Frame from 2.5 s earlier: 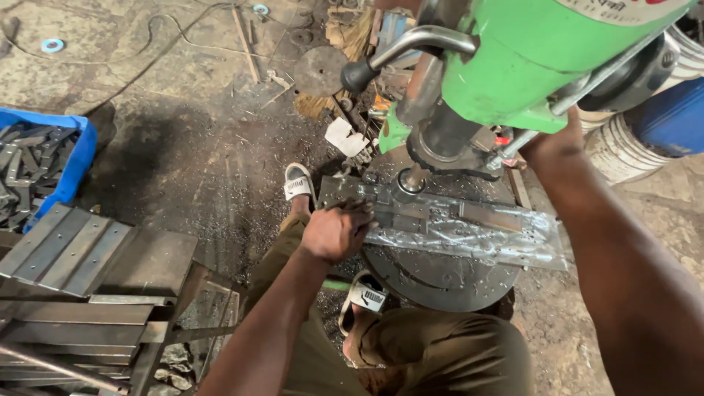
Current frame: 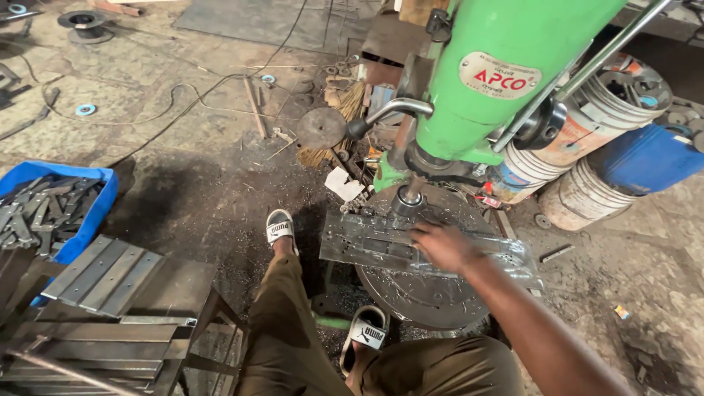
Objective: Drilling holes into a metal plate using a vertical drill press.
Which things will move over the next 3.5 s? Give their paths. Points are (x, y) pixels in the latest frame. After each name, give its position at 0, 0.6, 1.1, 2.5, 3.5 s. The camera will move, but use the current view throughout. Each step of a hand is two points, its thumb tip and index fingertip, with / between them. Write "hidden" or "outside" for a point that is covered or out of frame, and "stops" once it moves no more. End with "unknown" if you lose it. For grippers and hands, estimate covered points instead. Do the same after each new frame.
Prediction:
small flat metal plate: (398, 235) (443, 249) (447, 251) (445, 289) (333, 367)
right hand: (416, 247)/(412, 233) (469, 260)/(467, 249) (456, 256)/(465, 252) (475, 294)/(468, 287) (397, 381)/(406, 348)

